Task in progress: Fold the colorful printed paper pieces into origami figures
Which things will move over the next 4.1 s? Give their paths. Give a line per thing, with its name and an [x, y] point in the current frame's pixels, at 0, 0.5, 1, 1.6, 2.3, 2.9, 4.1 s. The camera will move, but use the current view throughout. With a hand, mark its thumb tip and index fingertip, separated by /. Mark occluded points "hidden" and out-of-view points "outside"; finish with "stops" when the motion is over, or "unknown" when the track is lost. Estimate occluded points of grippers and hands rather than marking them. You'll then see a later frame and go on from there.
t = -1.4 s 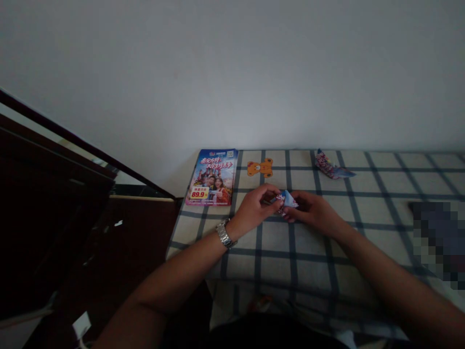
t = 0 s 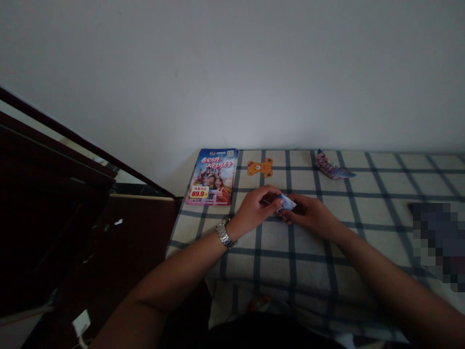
right hand: [282, 214]/[282, 211] [281, 215]/[282, 211] [281, 215]/[282, 213] [282, 213]/[281, 210] [283, 208]/[283, 212] stops

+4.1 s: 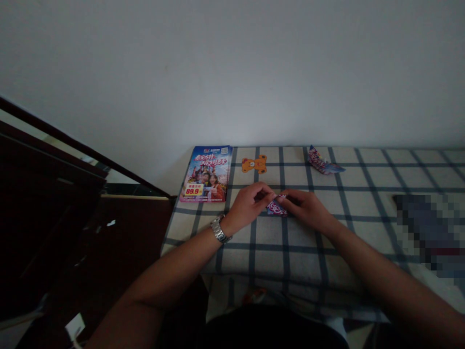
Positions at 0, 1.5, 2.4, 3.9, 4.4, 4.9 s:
colorful printed folded paper: [276, 207] [278, 193] [279, 195] [278, 206] [278, 207] [277, 203]
left hand: [278, 196]/[273, 199] [269, 193]/[274, 188] [274, 195]/[274, 195] [279, 201]/[276, 205] [279, 199]/[276, 204] [276, 197]/[273, 201]
right hand: [277, 201]/[278, 206] [283, 193]/[279, 194] [288, 188]/[285, 200] [281, 200]/[283, 208] stops

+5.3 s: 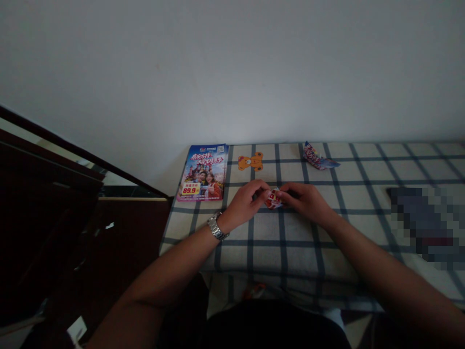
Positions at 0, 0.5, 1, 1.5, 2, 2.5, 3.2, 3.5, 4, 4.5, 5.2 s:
colorful printed folded paper: [273, 199] [272, 195] [274, 191] [273, 190] [274, 199] [275, 197] [273, 193] [273, 187] [272, 185] [272, 188] [273, 190]
left hand: [272, 192]/[269, 196] [269, 189]/[268, 191] [270, 189]/[270, 186] [270, 187]/[266, 189] [275, 195]/[272, 198] [274, 193]/[271, 194] [270, 188]/[267, 188] [264, 182]/[260, 181] [258, 178]/[255, 179] [261, 184]/[260, 185] [266, 197]/[266, 192]
right hand: [278, 195]/[279, 201] [278, 195]/[277, 200] [280, 190]/[279, 195] [277, 195]/[278, 200] [277, 195]/[276, 195] [277, 194]/[277, 197] [282, 189]/[283, 190] [286, 184]/[286, 184] [288, 182]/[288, 175] [283, 193]/[282, 190] [285, 194]/[282, 191]

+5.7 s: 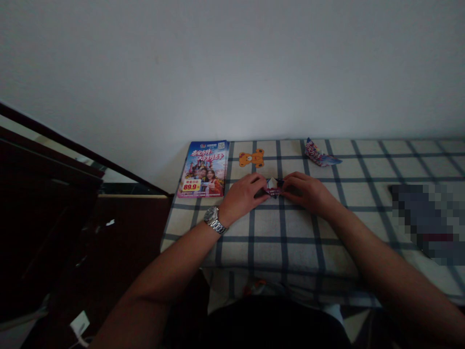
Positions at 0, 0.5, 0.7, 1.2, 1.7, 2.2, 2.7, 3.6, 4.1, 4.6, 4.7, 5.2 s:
left hand: [268, 197]/[267, 190] [267, 191]/[261, 191] [267, 189]/[260, 190] [268, 189]/[260, 190] [270, 188]/[268, 184] [270, 189]/[271, 183] [274, 194]/[277, 189] [269, 189]/[271, 188] [272, 191]/[273, 190] [274, 189]/[274, 186] stops
right hand: [283, 193]/[283, 192] [285, 189]/[289, 187] [284, 188]/[289, 187] [281, 191]/[286, 186] [282, 187]/[288, 184] [282, 186]/[286, 181] [283, 185]/[287, 183] [283, 183]/[281, 188] [278, 193]/[277, 189] [281, 189]/[281, 187] stops

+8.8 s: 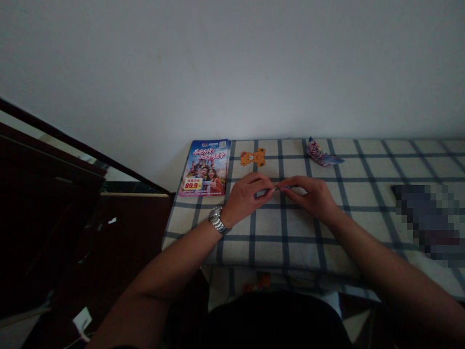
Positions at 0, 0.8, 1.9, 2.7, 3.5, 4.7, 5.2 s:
left hand: [273, 191]/[272, 192] [271, 190]/[272, 192] [272, 191]/[272, 192] [273, 190]/[273, 192] [271, 188]/[270, 189] [274, 194]/[274, 181] [269, 186]/[269, 183]
right hand: [282, 191]/[278, 189] [279, 193]/[276, 189] [279, 193]/[276, 192] [281, 194]/[280, 192] [283, 189]/[279, 187] [287, 183]/[284, 179] [285, 188]/[282, 177]

